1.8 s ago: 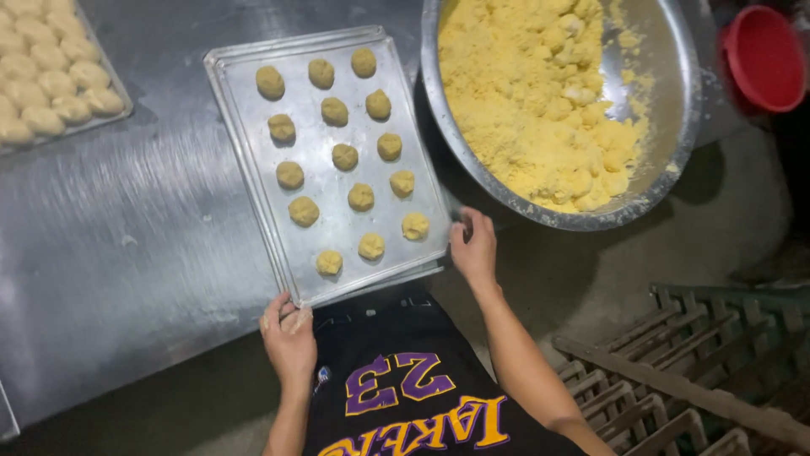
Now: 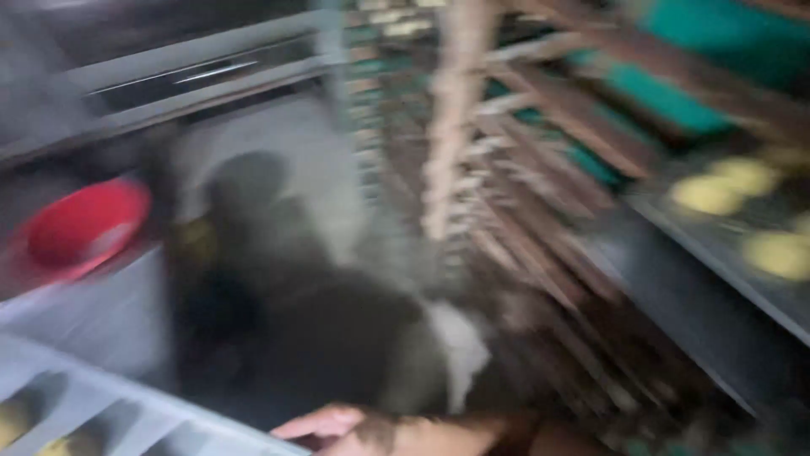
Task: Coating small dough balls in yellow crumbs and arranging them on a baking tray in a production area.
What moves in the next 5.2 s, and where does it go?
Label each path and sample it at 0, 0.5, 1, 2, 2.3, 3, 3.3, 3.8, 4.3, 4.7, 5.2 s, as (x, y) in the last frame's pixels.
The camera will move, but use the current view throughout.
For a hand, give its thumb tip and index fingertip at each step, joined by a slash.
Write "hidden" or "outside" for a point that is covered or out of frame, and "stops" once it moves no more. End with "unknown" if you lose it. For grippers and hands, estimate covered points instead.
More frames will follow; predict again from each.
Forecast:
metal baking tray of coated dough balls: hidden (297, 124) (395, 103) outside outside (409, 49) (409, 49) hidden hidden hidden hidden
crumb-coated dough ball: hidden (359, 239) (451, 177) (470, 74) (529, 44) (468, 110) hidden hidden hidden hidden hidden

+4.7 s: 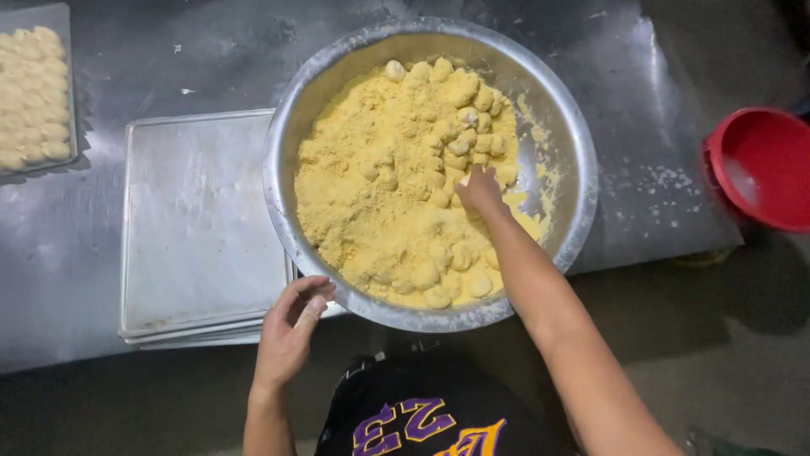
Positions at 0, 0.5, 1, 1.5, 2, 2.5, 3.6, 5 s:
crumb-coated dough ball: hidden hidden hidden (369, 200) (380, 206) (397, 212) (388, 206) (221, 150)
crumb-coated dough ball: hidden hidden hidden (402, 231) (418, 217) (427, 213) (414, 213) (234, 214)
left hand: (321, 300)/(325, 282) (342, 217)/(334, 188) (366, 222)/(359, 196) (375, 209)/(376, 190) (378, 222)/(385, 195) (396, 224)/(403, 198) (389, 223)/(384, 197) (216, 153)/(202, 139)
right hand: (459, 185)/(479, 164) (410, 221)/(407, 190) (387, 246)/(398, 216) (391, 241)/(403, 209) (405, 223)/(408, 203) (412, 221)/(426, 199) (402, 228)/(406, 202) (211, 214)/(230, 195)

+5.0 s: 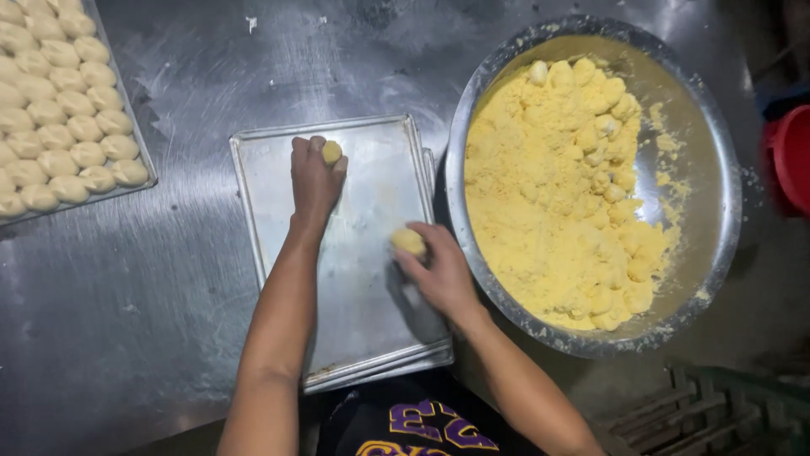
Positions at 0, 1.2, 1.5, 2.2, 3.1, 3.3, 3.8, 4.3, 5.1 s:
crumb-coated dough ball: (406, 242) (328, 189) stops
crumb-coated dough ball: hidden hidden hidden (564, 182) (565, 198) (464, 219) (337, 238) stops
crumb-coated dough ball: hidden hidden (584, 197) (608, 190) (609, 196) (614, 219) (369, 276) (351, 277) (346, 275)
left hand: (341, 162)/(324, 146) (536, 169)/(548, 141) (542, 175)/(540, 154) (599, 195)/(589, 164) (585, 218)/(575, 190) (488, 231)/(471, 211) (349, 242)/(329, 230) (357, 288)/(343, 262) (545, 224)/(550, 191)
right hand: (401, 251)/(410, 225) (559, 211)/(549, 187) (604, 215)/(602, 192) (635, 207)/(647, 179) (614, 210)/(626, 192) (612, 230)/(627, 208) (363, 296)/(368, 268) (385, 287)/(397, 255) (557, 204)/(566, 180)

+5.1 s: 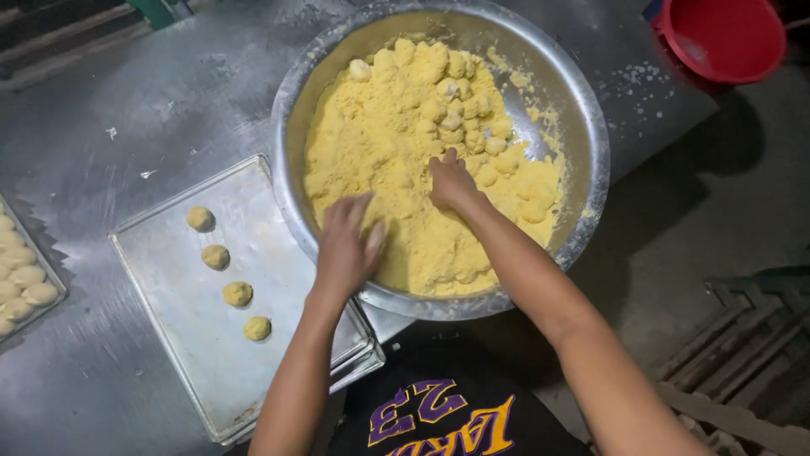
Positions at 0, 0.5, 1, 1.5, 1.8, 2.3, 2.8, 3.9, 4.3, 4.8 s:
crumb-coated dough ball: (257, 328) (257, 328) (257, 328) (257, 328) (257, 328) (257, 328) (257, 328) (257, 328) (241, 332) (245, 325)
crumb-coated dough ball: hidden (491, 162) (446, 172) (437, 173) (470, 173) (322, 331) (272, 371) (265, 364) stops
crumb-coated dough ball: hidden (407, 172) (417, 170) (412, 170) (426, 177) (261, 183) (102, 311) (126, 256) (146, 243) (143, 240)
left hand: (376, 226)/(367, 196) (414, 181)/(407, 163) (423, 186)/(416, 161) (417, 178)/(419, 160) (430, 185)/(418, 163) (272, 197)/(240, 176) (110, 313)/(77, 305) (124, 255)/(108, 247) (152, 240)/(130, 238) (142, 255)/(106, 247)
right hand: (433, 194)/(435, 169) (506, 158)/(498, 146) (439, 183)/(448, 158) (441, 192)/(447, 156) (459, 180)/(465, 162) (296, 351)/(291, 322) (234, 387)/(231, 350) (185, 275)/(189, 248) (221, 348)/(212, 324) (329, 236)/(329, 213)

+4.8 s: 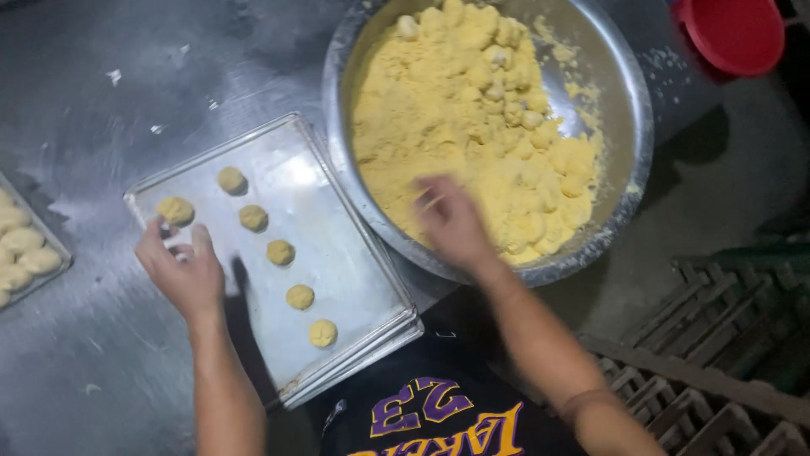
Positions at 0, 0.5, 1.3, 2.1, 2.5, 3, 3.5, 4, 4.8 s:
crumb-coated dough ball: hidden hidden (423, 200) (447, 169) (462, 168) (461, 183) (205, 246) (205, 237) (196, 237)
crumb-coated dough ball: hidden hidden (555, 161) (486, 170) (503, 168) (517, 156) (273, 176) (269, 164) (269, 164)
left hand: (205, 224)/(163, 215) (399, 150)/(390, 117) (445, 208)/(436, 194) (474, 177)/(460, 162) (481, 177)/(477, 164) (475, 189)/(465, 151) (208, 245)/(189, 229) (213, 242)/(184, 225) (383, 141)/(378, 134)
right hand: (418, 208)/(416, 184) (442, 214)/(437, 181) (565, 156)/(561, 145) (486, 183)/(484, 158) (509, 177)/(511, 153) (509, 158)/(524, 135) (262, 182)/(266, 160) (324, 119)/(318, 93) (581, 155)/(569, 142)

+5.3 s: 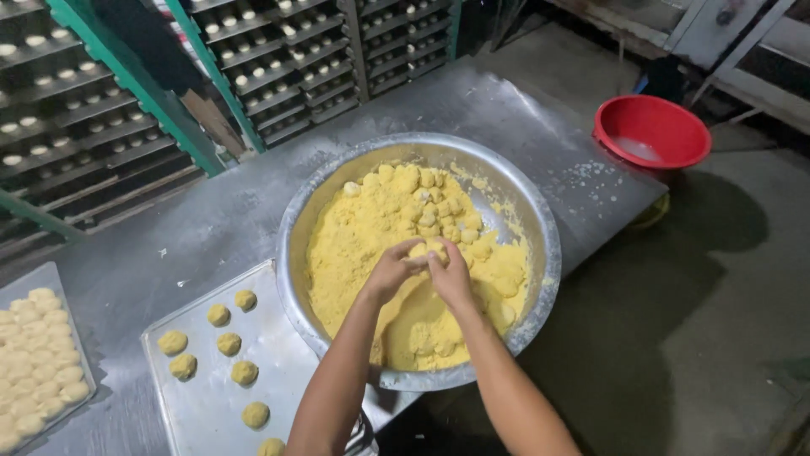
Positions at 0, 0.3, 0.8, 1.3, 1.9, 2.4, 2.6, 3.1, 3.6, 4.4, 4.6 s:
crumb-coated dough ball: (182, 366) (182, 366) (182, 366) (182, 366) (184, 376) (185, 377) (186, 378) (173, 382) stops
crumb-coated dough ball: (416, 252) (398, 242) (357, 268) (183, 408) (191, 414) stops
crumb-coated dough ball: (437, 250) (418, 242) (435, 235) (244, 351) (244, 340) (245, 333) (251, 330) stops
crumb-coated dough ball: hidden hidden hidden hidden hidden hidden hidden hidden (473, 302) (421, 275) (420, 274)
left hand: (423, 256)/(423, 240) (401, 238)/(400, 235) (360, 272)/(347, 257) (189, 403)/(179, 401) (182, 387)/(155, 371) (188, 382)/(166, 370) (192, 380)/(170, 374) (174, 360)/(153, 349) (446, 307)/(448, 298) (395, 273)/(395, 255) (396, 282)/(397, 260)
right hand: (432, 252)/(439, 236) (426, 246)/(433, 228) (423, 243)/(429, 225) (239, 360)/(251, 340) (233, 319)/(226, 296) (237, 333)/(241, 304) (248, 336)/(247, 319) (378, 278)/(382, 258) (479, 314)/(476, 292) (425, 285)/(422, 264) (421, 282)/(423, 260)

